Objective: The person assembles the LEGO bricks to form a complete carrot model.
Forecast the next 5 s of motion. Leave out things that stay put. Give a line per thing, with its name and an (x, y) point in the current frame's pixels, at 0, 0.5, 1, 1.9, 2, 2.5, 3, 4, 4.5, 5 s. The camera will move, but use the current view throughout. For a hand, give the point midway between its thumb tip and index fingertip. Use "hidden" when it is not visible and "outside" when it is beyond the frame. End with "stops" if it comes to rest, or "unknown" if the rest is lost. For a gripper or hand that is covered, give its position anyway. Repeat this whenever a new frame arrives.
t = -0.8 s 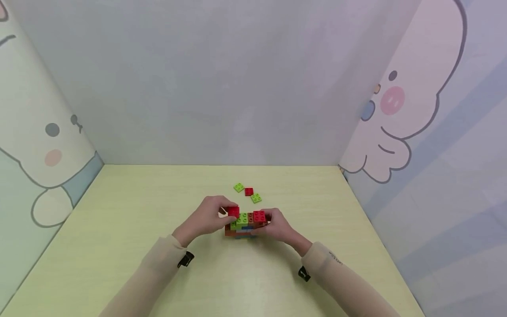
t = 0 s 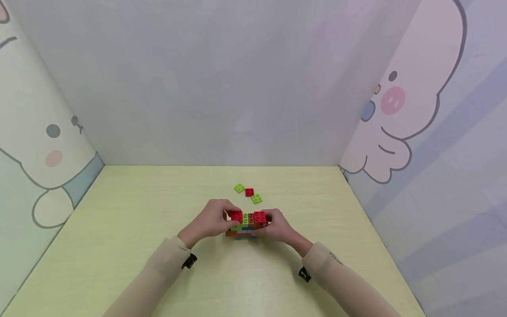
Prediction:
right hand: (252, 229) (251, 229) (251, 230) (251, 230) (251, 230) (252, 230) (252, 231) (267, 226) (254, 196) (247, 198)

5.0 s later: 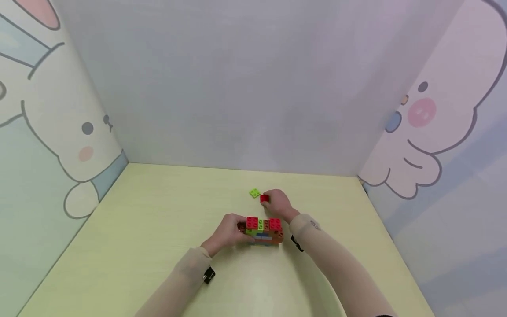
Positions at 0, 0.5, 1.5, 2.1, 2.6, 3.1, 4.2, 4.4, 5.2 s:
red square LEGO plate: (265, 199) (266, 196) (271, 204) (266, 214) (265, 220) stops
right hand: (262, 203) (264, 199) (267, 207) (262, 220) (261, 226) stops

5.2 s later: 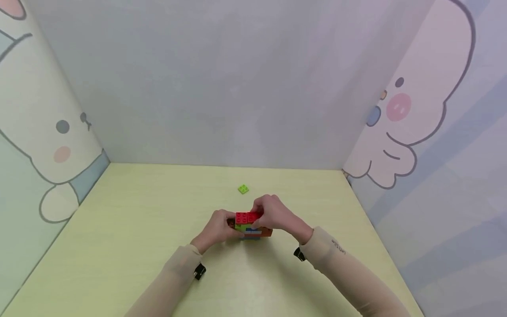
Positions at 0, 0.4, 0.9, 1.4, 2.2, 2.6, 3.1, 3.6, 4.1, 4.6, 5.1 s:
lime green square LEGO plate: (261, 200) (261, 200) (261, 200) (261, 200) (261, 200) (261, 200) (261, 200) (261, 201) (261, 202) (265, 201) (271, 205)
right hand: (251, 225) (251, 225) (249, 225) (248, 225) (249, 223) (255, 215) (263, 204) (262, 203) (260, 205) (264, 203) (269, 209)

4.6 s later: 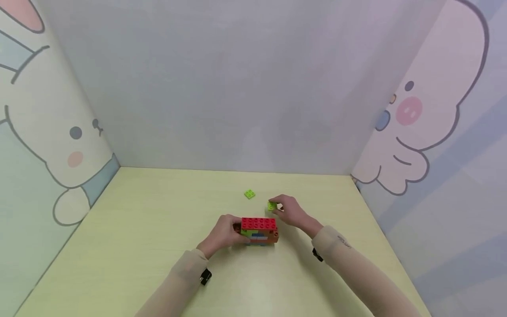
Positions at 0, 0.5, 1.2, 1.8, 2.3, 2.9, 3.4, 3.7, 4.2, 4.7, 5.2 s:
lime green square LEGO plate: (272, 206) (278, 210) (277, 221) stops
left hand: (251, 237) (251, 237) (251, 237) (251, 237) (251, 237) (251, 237) (251, 237) (251, 237) (250, 237) (251, 237) (239, 236)
right hand: (271, 208) (276, 214) (274, 226) (271, 227) (271, 227) (270, 227) (270, 227) (270, 227) (266, 234) stops

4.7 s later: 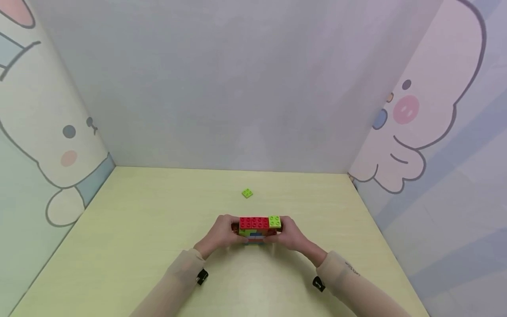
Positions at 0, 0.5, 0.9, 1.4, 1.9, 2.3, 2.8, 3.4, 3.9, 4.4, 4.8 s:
lime green square LEGO plate: (247, 193) (247, 193) (247, 193) (248, 193) (246, 194) (237, 200) (232, 206) (238, 216) stops
left hand: (249, 237) (237, 235) (236, 208) (245, 195) (244, 198) (236, 202) (232, 208) (238, 221) (242, 224) stops

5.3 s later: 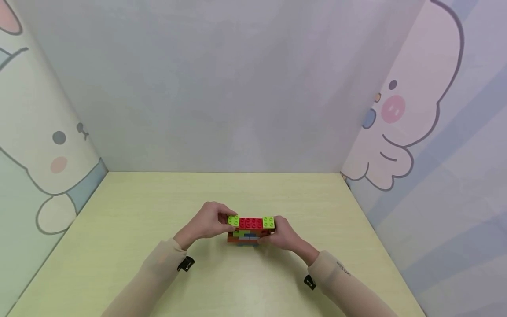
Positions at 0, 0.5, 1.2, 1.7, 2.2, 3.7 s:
multicolored LEGO carrot model: (250, 232) (249, 233) (249, 233) (249, 233) (249, 233) (243, 220)
red square LEGO plate: (242, 224) (242, 224) (242, 224) (242, 224) (242, 224) (233, 203)
red square LEGO plate: (251, 224) (251, 224) (251, 224) (251, 224) (251, 224) (243, 202)
lime green square LEGO plate: (269, 223) (269, 223) (269, 223) (269, 223) (269, 223) (257, 199)
lime green square LEGO plate: (233, 221) (233, 223) (233, 223) (233, 223) (232, 224) (228, 201)
left hand: (235, 226) (235, 227) (236, 228) (238, 231) (238, 237) (228, 221)
right hand: (257, 238) (257, 238) (257, 238) (257, 238) (257, 238) (256, 221)

